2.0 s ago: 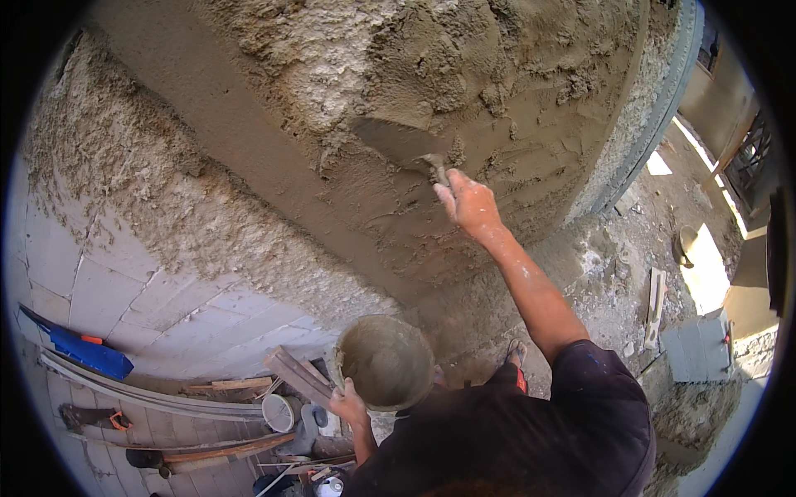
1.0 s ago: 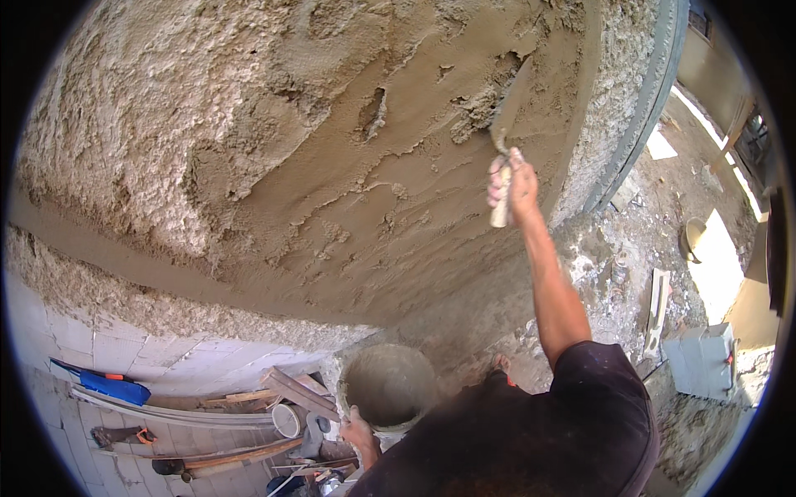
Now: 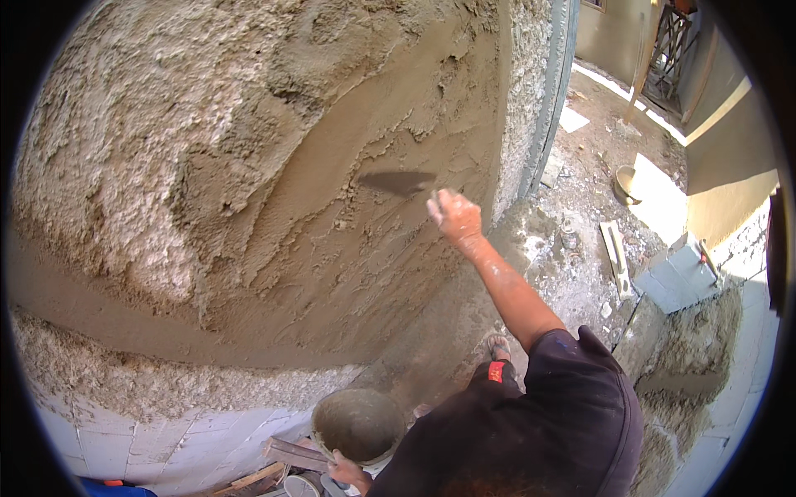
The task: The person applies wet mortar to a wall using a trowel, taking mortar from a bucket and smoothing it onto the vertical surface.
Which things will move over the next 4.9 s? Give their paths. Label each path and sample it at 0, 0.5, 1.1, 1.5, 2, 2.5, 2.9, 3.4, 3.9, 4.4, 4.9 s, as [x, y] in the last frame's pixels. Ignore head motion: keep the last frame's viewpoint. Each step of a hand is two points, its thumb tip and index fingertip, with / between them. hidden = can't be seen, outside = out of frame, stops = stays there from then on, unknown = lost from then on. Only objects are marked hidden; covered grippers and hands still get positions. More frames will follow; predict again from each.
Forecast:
wooden-handled mortar trowel: [410, 186] [465, 76] [450, 50] [466, 74] [476, 380] [428, 395] [413, 432] [434, 400] [400, 484] [376, 487] outside
white mortar bucket: [359, 426] [415, 398] [422, 377] [426, 402] [441, 401] [412, 446] [412, 443] [400, 462] [376, 469] [361, 457] [359, 481]
left hand: [336, 451]/[340, 455] [394, 434]/[401, 440] [402, 413]/[412, 420] [406, 436]/[413, 441] [404, 418]/[401, 423] [395, 438]/[385, 445] [373, 432]/[370, 438] [371, 453]/[362, 464] [343, 468]/[341, 473] [330, 470]/[329, 467] outside
right hand: [431, 201]/[441, 198] [487, 93]/[490, 101] [471, 67]/[480, 72] [471, 88]/[467, 111] [490, 390]/[490, 399] [456, 414]/[452, 403] [444, 445]/[447, 438] [454, 428]/[457, 415] [414, 495]/[421, 491] outside outside

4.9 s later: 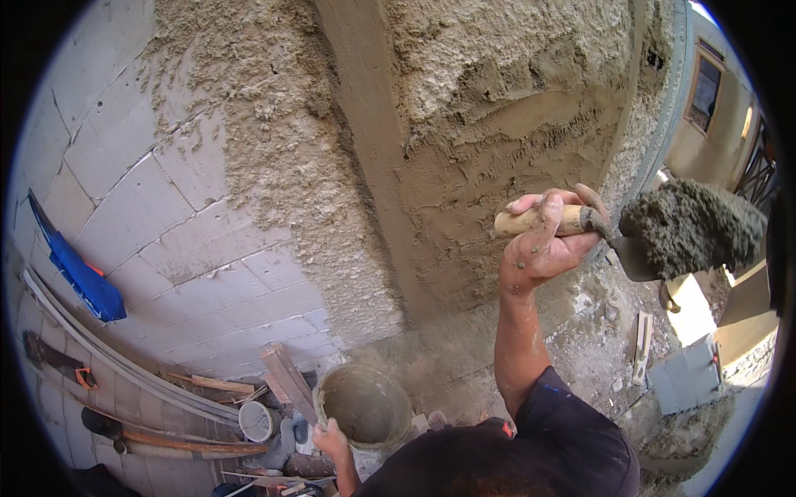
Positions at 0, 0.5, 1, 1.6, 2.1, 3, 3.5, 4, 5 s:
wooden-handled mortar trowel: [628, 236] [416, 262] [436, 133] [435, 179] [397, 105] [511, 354] [496, 306] [505, 374] [595, 227]
white mortar bucket: [364, 406] [347, 440] [366, 399] [403, 380] [409, 389] [411, 391] [481, 334] [508, 337] [350, 413]
left hand: [329, 423]/[329, 424] [320, 462]/[321, 467] [339, 420]/[341, 423] [377, 404]/[378, 405] [386, 411]/[387, 414] [395, 385]/[390, 390] [446, 314]/[437, 321] [494, 325]/[472, 329] [317, 423]/[317, 426]
right hand: [551, 194]/[571, 188] [399, 292]/[414, 277] [463, 150]/[475, 141] [456, 199]/[465, 200] [435, 132]/[448, 129] [511, 347]/[508, 339] [504, 343]/[505, 337] [506, 385]/[515, 387] [556, 252]/[553, 239]

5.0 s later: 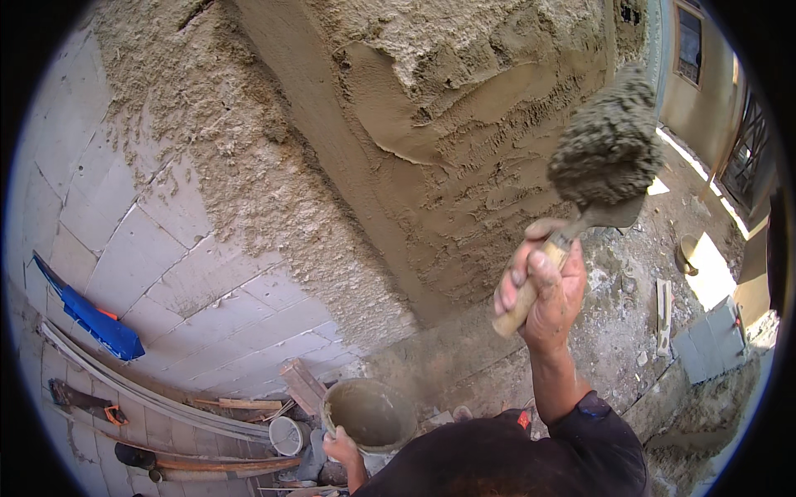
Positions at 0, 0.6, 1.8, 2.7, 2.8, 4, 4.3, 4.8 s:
wooden-handled mortar trowel: [582, 214] [372, 285] [401, 150] [541, 91] [546, 83] [485, 329] [486, 310] [478, 321]
white mortar bucket: [369, 417] [349, 434] [378, 413] [395, 391] [402, 385] [467, 323] [479, 292] [500, 280]
left hand: [337, 430]/[338, 433] [327, 454]/[330, 461] [347, 437]/[350, 442] [370, 416]/[371, 425] [378, 409]/[378, 418] [451, 305]/[440, 308] [456, 269]/[446, 275] [476, 254]/[464, 256]
right hand: [537, 249]/[535, 233] [378, 319]/[386, 298] [408, 181]/[410, 194] [546, 115]/[553, 118] [559, 104]/[566, 107] [498, 345]/[500, 340] [504, 325]/[507, 325] [510, 328]/[514, 327]

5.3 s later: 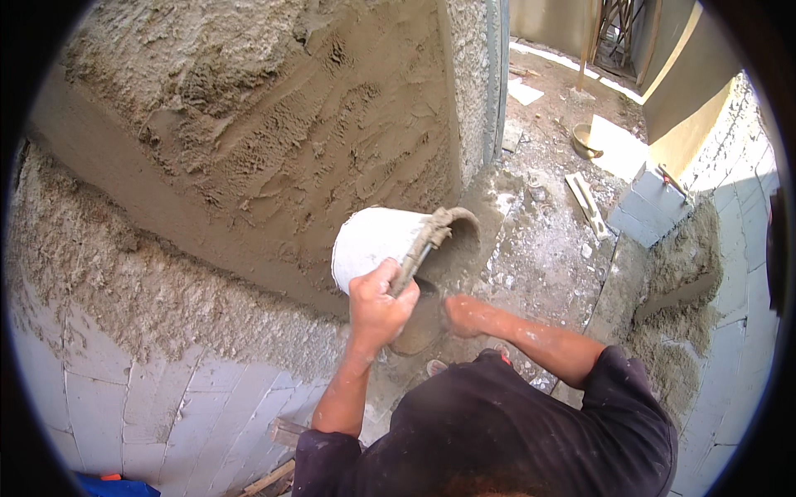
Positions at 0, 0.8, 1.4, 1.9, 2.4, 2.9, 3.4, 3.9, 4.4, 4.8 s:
wooden-handled mortar trowel: [425, 317] [534, 125] [445, 167] [440, 99] [415, 29] [419, 86] [407, 21] [423, 48] [407, 89] [467, 237]
white mortar bucket: [404, 252] [399, 270] [410, 316] [434, 271] [426, 275] [423, 270] [426, 308] [431, 291] [429, 288] [445, 249]
left hand: [410, 281]/[396, 289] [359, 292]/[354, 297] [393, 355]/[397, 364] [417, 302]/[417, 308] [405, 303]/[406, 309] [403, 299]/[397, 302] [408, 343]/[410, 349] [412, 325]/[415, 331] [398, 297]/[395, 303] [432, 247]/[425, 261]
right hand: [450, 317]/[451, 311] [522, 155]/[519, 155] [450, 178]/[446, 171] [440, 106]/[434, 117] [417, 41]/[411, 56] [419, 90]/[408, 94] [416, 32]/[410, 48] [426, 46]/[417, 54] [416, 103]/[422, 120] [485, 253]/[484, 250]

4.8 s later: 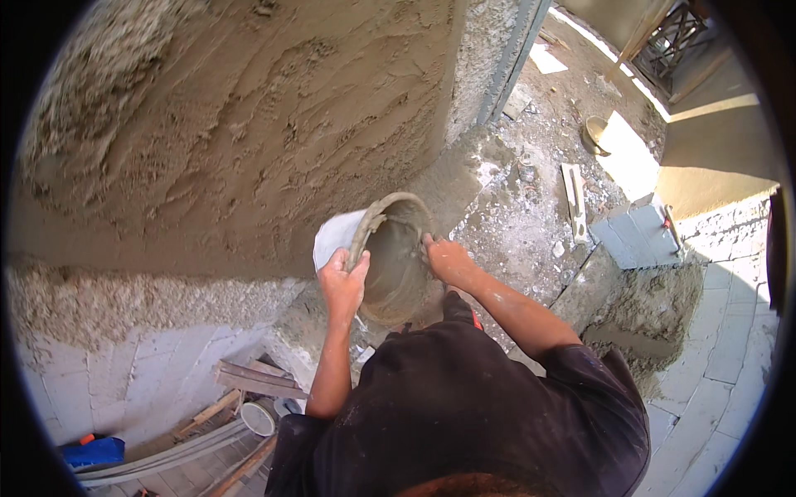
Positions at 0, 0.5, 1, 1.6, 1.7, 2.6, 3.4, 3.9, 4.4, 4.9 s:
wooden-handled mortar trowel: [417, 232] [363, 278] [353, 257] [380, 296] [376, 308] [288, 146] [347, 45] [539, 233] [561, 328] [566, 223]
white mortar bucket: [379, 257] [317, 292] [315, 311] [337, 303] [343, 303] [274, 368] [329, 308] [401, 232] [476, 200] [579, 200]
left hand: [365, 253]/[354, 268] [295, 238]/[279, 250] [300, 247]/[278, 259] [373, 280]/[351, 288] [374, 278]/[348, 290] [257, 385]/[258, 386] [305, 348]/[302, 349] [356, 277]/[345, 278] [439, 222]/[432, 226] [544, 210]/[537, 209]
right hand: [431, 257]/[432, 251] [389, 280]/[391, 275] [380, 278]/[381, 270] [389, 309]/[400, 305] [376, 324]/[382, 328] [305, 197]/[313, 193] [388, 46]/[394, 53] [537, 225]/[539, 217] [544, 339]/[545, 346] [571, 233]/[565, 239]

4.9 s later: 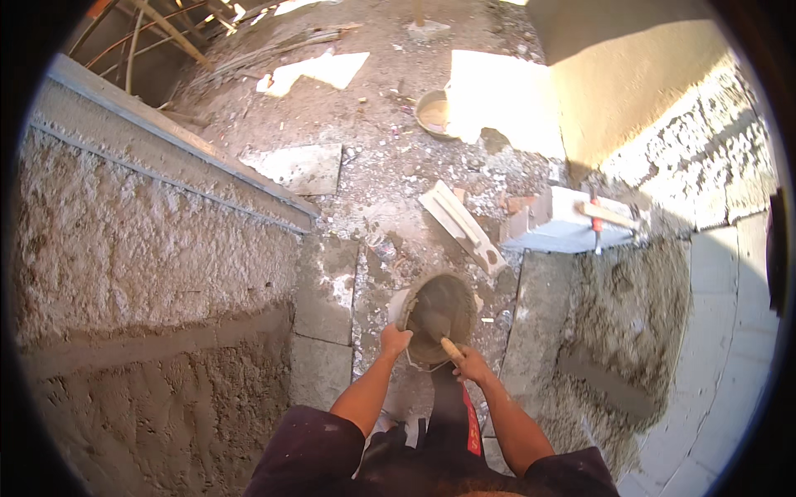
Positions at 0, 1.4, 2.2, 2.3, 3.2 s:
wooden-handled mortar trowel: [442, 337] [398, 279] hidden hidden hidden
white mortar bucket: [433, 318] [411, 272] hidden hidden hidden
left hand: [409, 332]/[402, 330] [338, 371]/[345, 374] [327, 322]/[336, 325] [320, 297]/[328, 295] [331, 93]/[335, 102]
right hand: [450, 352]/[451, 352] [447, 338]/[453, 338] [416, 226]/[418, 239] [407, 216]/[414, 228] [416, 65]/[417, 72]

